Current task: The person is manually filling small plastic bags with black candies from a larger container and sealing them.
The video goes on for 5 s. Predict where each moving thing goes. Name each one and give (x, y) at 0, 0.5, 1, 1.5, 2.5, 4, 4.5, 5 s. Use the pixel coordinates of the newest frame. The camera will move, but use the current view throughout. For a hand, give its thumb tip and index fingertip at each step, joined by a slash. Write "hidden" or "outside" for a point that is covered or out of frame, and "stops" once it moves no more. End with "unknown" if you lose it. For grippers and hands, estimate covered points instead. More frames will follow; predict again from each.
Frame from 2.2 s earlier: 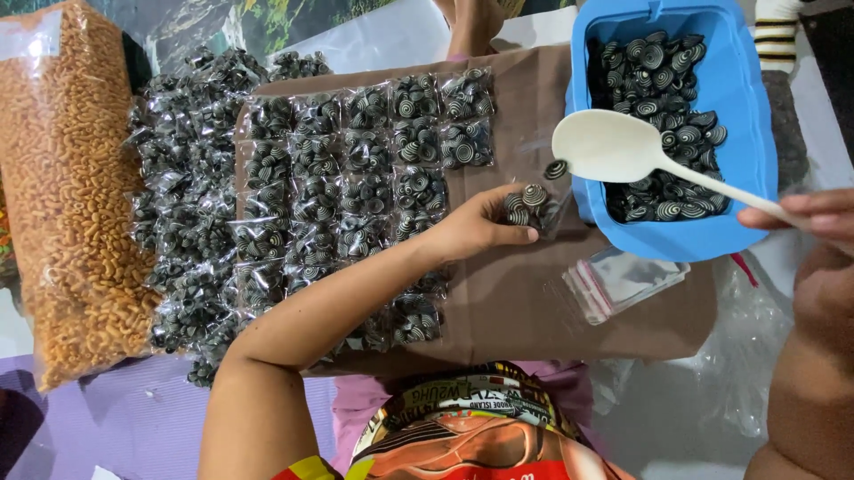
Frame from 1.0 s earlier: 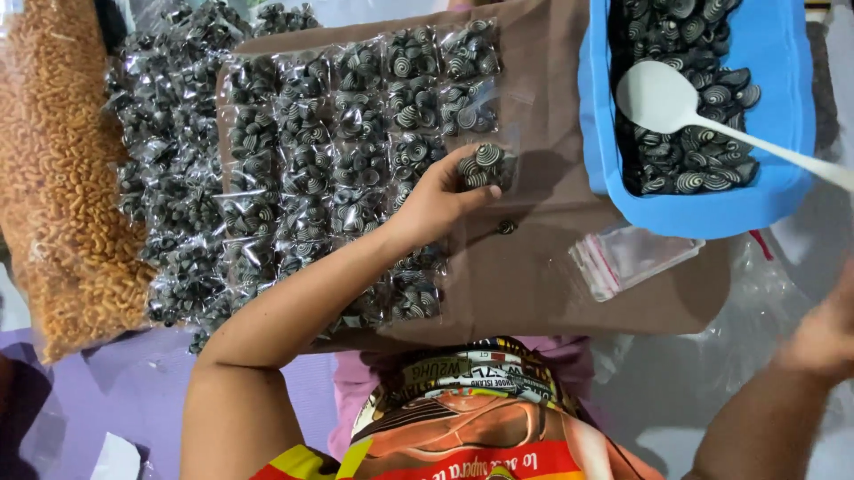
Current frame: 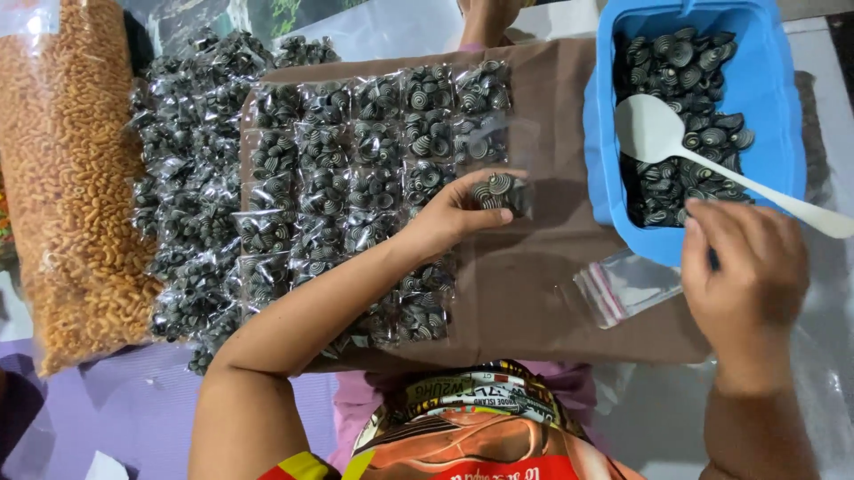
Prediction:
white plastic spoon: (714, 167) (717, 161) (833, 92) (770, 99) (734, 159) hidden (658, 189) (658, 189)
small clear bag of black candies: (500, 193) (489, 185) (492, 191) (494, 195) (503, 199) (488, 188) (416, 209) (465, 254)
left hand: (510, 221)/(524, 177) (499, 207)/(510, 167) (501, 212)/(514, 175) (501, 214)/(515, 178) (512, 221)/(521, 189) (489, 217)/(482, 164) (439, 245)/(427, 192) (466, 285)/(477, 232)
right hand: (700, 211)/(690, 203) (824, 206)/(841, 185) outside outside/(831, 117) (843, 161)/(793, 183) unknown

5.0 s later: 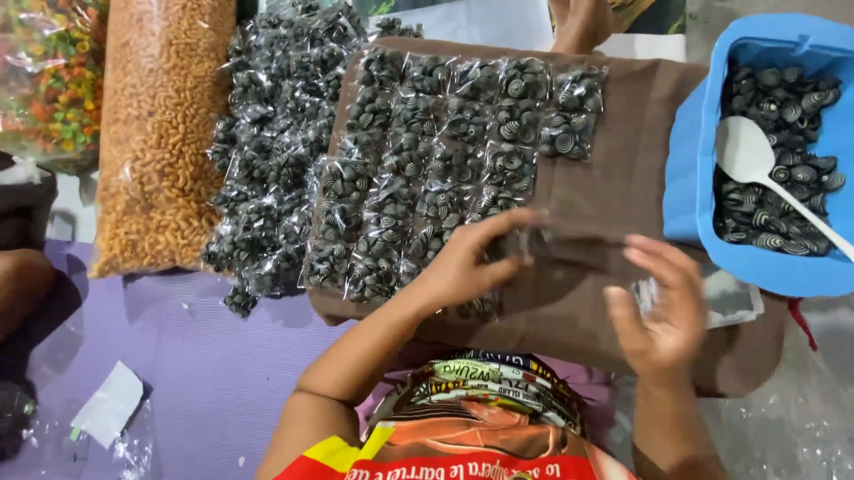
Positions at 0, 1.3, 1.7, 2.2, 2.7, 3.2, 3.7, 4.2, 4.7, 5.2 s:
small clear bag of black candies: (523, 240) (528, 249) (535, 255) (536, 268) (540, 261) (538, 270) (540, 291) (546, 266) (529, 228) (557, 231)
left hand: (517, 271)/(541, 220) (535, 264)/(541, 224) (539, 272)/(550, 226) (531, 248)/(541, 229) (524, 247)/(524, 239) (524, 252)/(523, 236) (514, 256)/(523, 251) (538, 281)/(551, 253) (526, 256)/(518, 217) (544, 265)/(521, 200)
right hand: (615, 286)/(634, 257) (551, 254)/(565, 222) (568, 252)/(572, 245) (562, 256)/(563, 246) (568, 262)/(568, 248) (564, 268)/(569, 252) (573, 276)/(571, 277) (582, 258)/(571, 261) (530, 265)/(541, 244) (579, 250)/(575, 237)

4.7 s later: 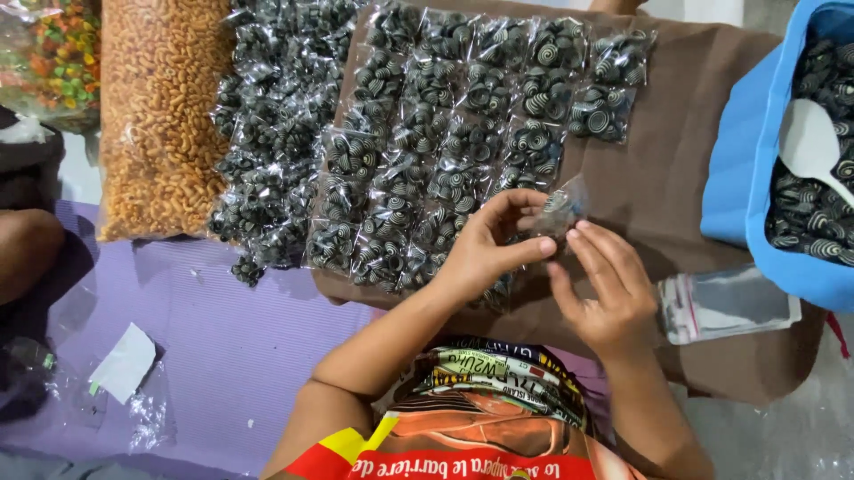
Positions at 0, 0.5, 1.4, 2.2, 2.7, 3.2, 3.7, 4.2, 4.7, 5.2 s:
small clear bag of black candies: (558, 216) (589, 220) (576, 222) (598, 161) (590, 166) stops
small empty clear bag: (731, 301) (731, 301) (731, 301) (731, 301) (731, 301) (734, 306) (792, 358) (598, 273) (571, 255) (576, 244)
left hand: (553, 248)/(546, 202) (573, 260)/(552, 185) (554, 266)/(536, 198) (498, 238)/(481, 181) (588, 349)/(612, 314) (623, 355)/(654, 327) (640, 376)/(667, 325) (597, 261)/(592, 246) (577, 240)/(577, 232) (562, 241)/(560, 225)
right hand: (556, 258)/(571, 236) (611, 242)/(607, 227) (583, 238)/(601, 209) (604, 179)/(627, 140) (674, 312)/(691, 286) (728, 312)/(721, 303) (790, 368)/(768, 370) (626, 290)/(620, 247) (579, 294)/(583, 269) (577, 299)/(577, 274)

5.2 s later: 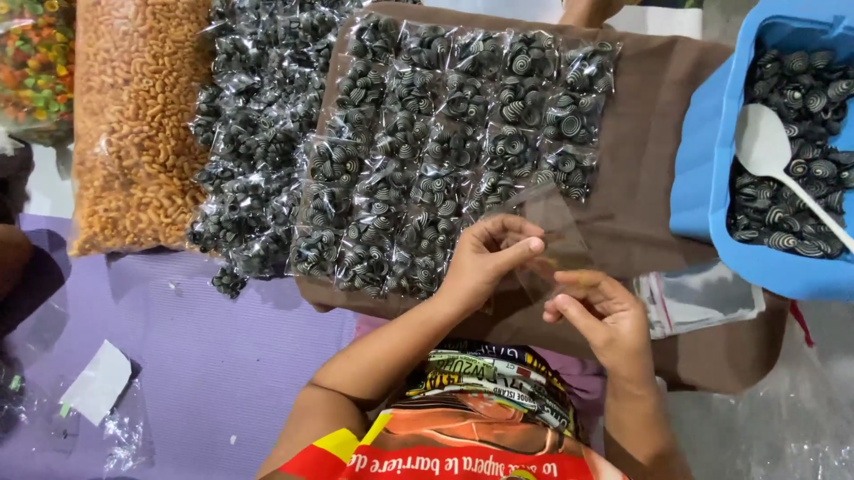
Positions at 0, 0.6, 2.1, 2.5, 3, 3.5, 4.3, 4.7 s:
small empty clear bag: (554, 247) (556, 262) (569, 265) (514, 239) (558, 242) (572, 244) (576, 250) (571, 259)
left hand: (541, 245)/(538, 230) (550, 254)/(546, 240) (569, 259)/(578, 239) (533, 224)/(524, 222) (543, 252)/(535, 240) (551, 261)/(544, 233) (552, 248)/(547, 243) (559, 238)/(562, 222)
right hand: (557, 300)/(556, 276) (569, 292)/(571, 272) (578, 274)/(575, 252) (603, 269)/(628, 230) (555, 256)/(558, 239) (560, 254)/(558, 254) (576, 267)/(569, 264) (568, 289)/(565, 289)

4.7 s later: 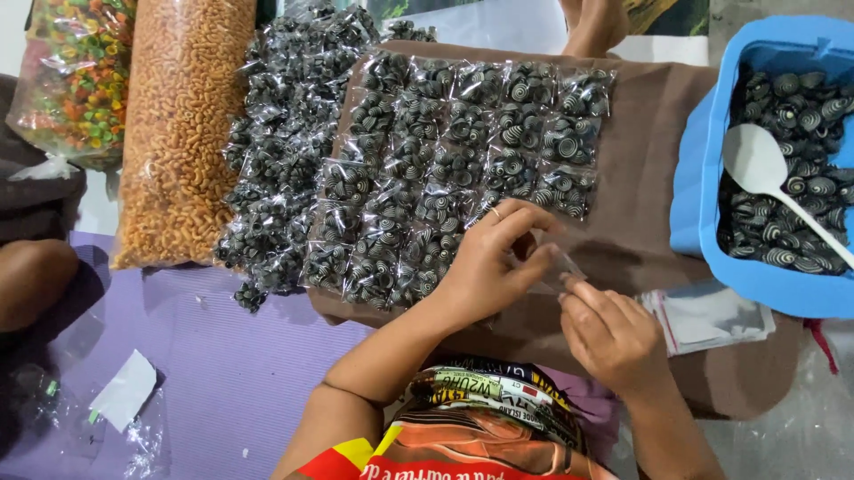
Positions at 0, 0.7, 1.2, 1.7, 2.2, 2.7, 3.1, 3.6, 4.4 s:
white plastic spoon: (795, 208) (795, 208) (795, 208) (795, 208) (795, 208) (795, 208) (795, 208) outside outside
small empty clear bag: (554, 264) (570, 282) (567, 280) (563, 282) (564, 287) (535, 264) (520, 251) stops
left hand: (554, 249)/(556, 234) (562, 304)/(590, 242) (559, 306)/(583, 248) (556, 292)/(580, 241) (567, 315)/(587, 245) (549, 295)/(555, 226) (536, 280)/(535, 218) stops
right hand: (565, 300)/(563, 300) (578, 303)/(583, 283) (573, 310)/(564, 294) (560, 303)/(549, 281) (576, 310)/(559, 286) (851, 437)/(850, 427) outside outside outside

